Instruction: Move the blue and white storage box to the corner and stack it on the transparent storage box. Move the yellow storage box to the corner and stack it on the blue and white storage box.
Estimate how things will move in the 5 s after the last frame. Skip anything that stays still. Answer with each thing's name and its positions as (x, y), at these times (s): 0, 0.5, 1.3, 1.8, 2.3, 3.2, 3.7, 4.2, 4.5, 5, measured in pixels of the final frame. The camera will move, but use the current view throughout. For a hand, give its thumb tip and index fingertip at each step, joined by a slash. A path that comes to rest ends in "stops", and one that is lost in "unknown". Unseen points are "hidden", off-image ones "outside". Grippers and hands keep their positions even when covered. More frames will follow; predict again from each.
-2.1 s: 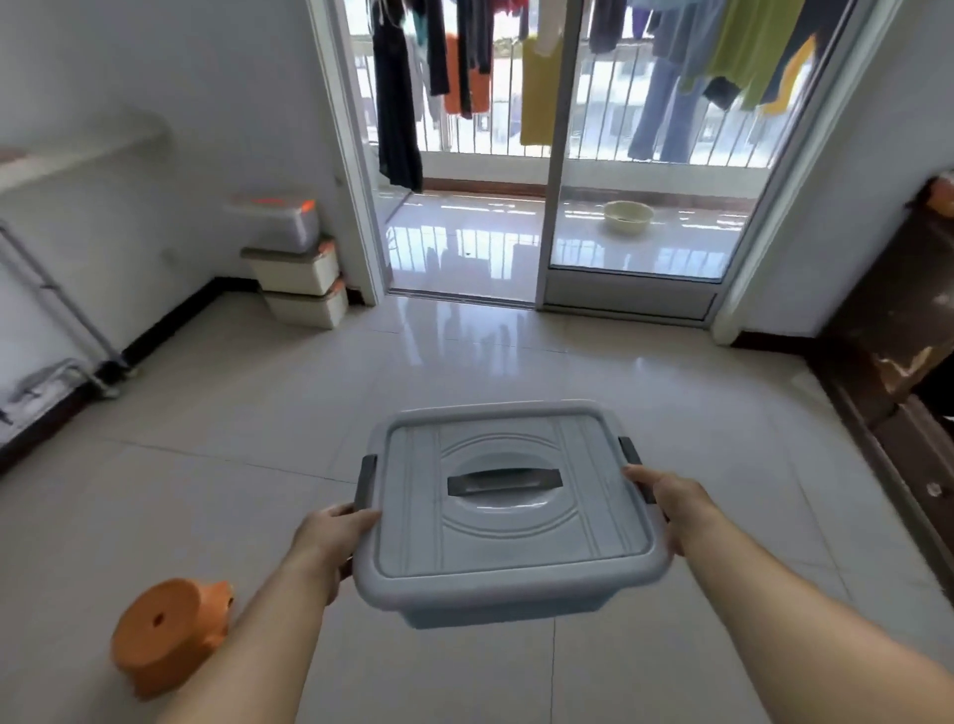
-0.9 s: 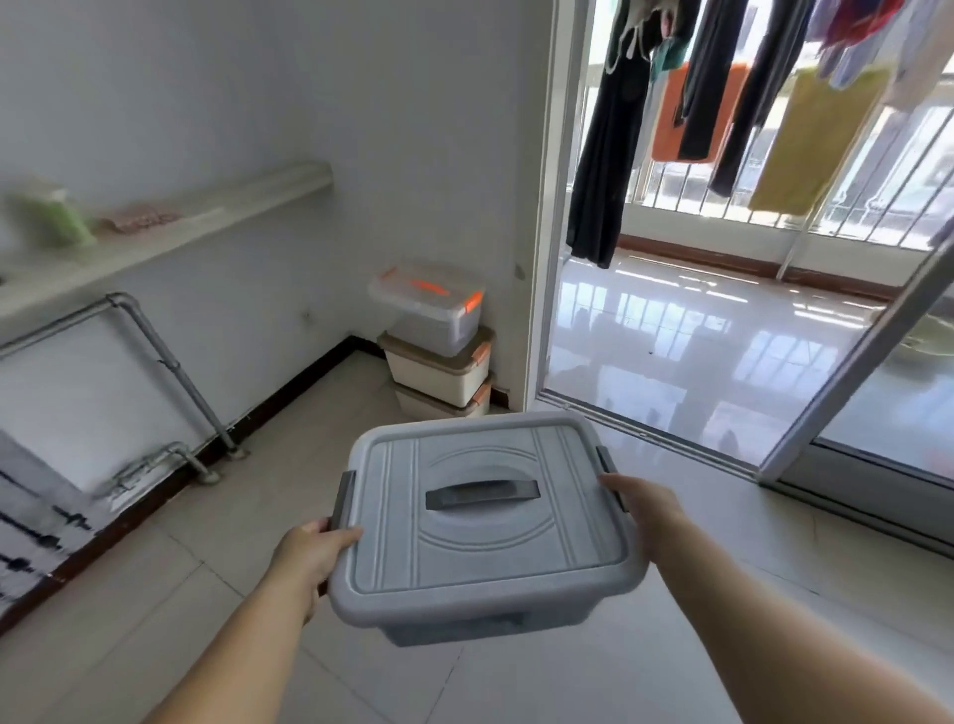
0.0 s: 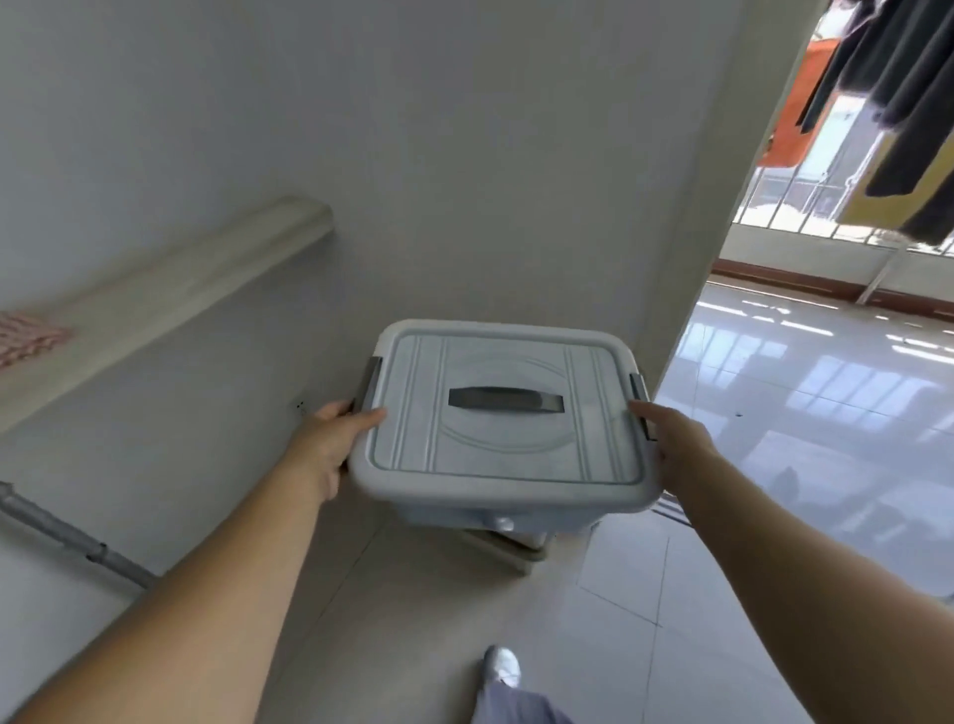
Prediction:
blue storage box with white lid: (504, 422) (514, 358) (516, 368) (512, 376) (512, 376) (512, 376) (512, 376) (512, 376) (512, 376) hidden
transparent storage box with orange latches: (514, 533) (514, 533) (514, 533) (514, 533) (468, 426) (484, 451) (497, 454) (497, 454) (497, 454) hidden
left hand: (387, 411)/(363, 401) (422, 305)/(413, 301) (415, 320)/(414, 311) (393, 315)/(414, 333) (420, 363)/(427, 368) (423, 386)/(429, 384) (431, 400)/(425, 416) (555, 445)/(548, 455) (770, 639)/(755, 634) outside
right hand: (621, 404)/(630, 421) (592, 330)/(595, 337) (571, 349)/(570, 354) (594, 379)/(577, 385) (550, 423)/(550, 421) (573, 441)/(573, 440) (586, 447)/(588, 467) (720, 581)/(713, 592) outside unknown

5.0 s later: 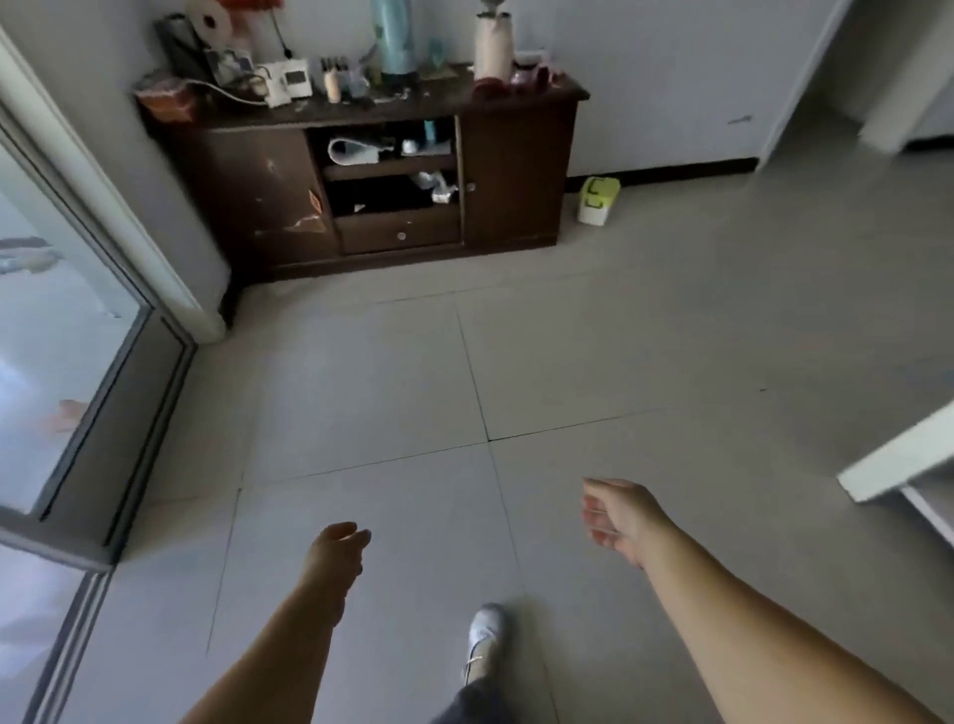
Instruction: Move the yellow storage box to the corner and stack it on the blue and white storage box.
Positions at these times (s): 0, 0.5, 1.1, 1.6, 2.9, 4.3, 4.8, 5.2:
storage box with yellow lid: (598, 200) (598, 200) (598, 200) (598, 200) (598, 200) (617, 190) (643, 134) (654, 109)
left hand: (365, 532)/(359, 524) (542, 325)/(540, 325) (667, 196)/(652, 206) (700, 140)/(697, 145) (640, 118)/(640, 122) (612, 184)/(605, 197) (639, 124)/(629, 142) (662, 93)/(656, 111)
right hand: (581, 484)/(580, 486) (702, 362)/(698, 372) (776, 213)/(770, 226) (782, 147)/(777, 163) (671, 101)/(669, 104) (616, 172)/(615, 180) (646, 114)/(643, 124) (651, 88)/(645, 98)

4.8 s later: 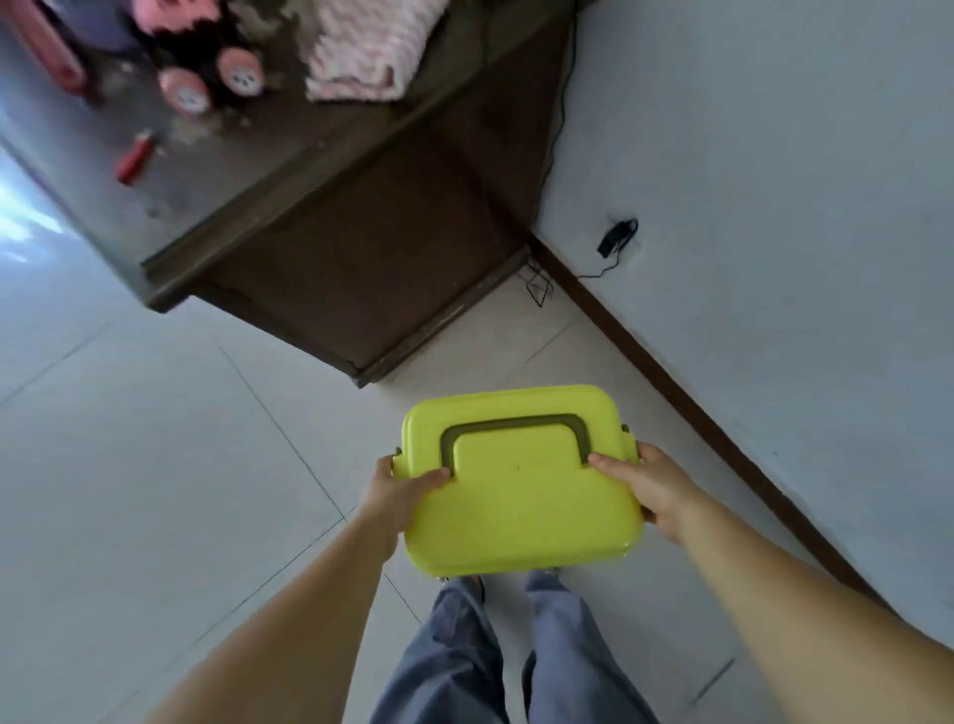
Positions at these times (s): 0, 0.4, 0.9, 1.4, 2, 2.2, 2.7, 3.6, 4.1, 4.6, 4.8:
storage box with yellow lid: (517, 478) (346, 549) outside outside outside outside outside outside hidden hidden hidden
left hand: (450, 465)/(405, 454) (208, 612)/(184, 595) outside outside outside outside unknown
right hand: (583, 459)/(598, 451) (407, 502)/(434, 472) outside outside outside outside outside unknown

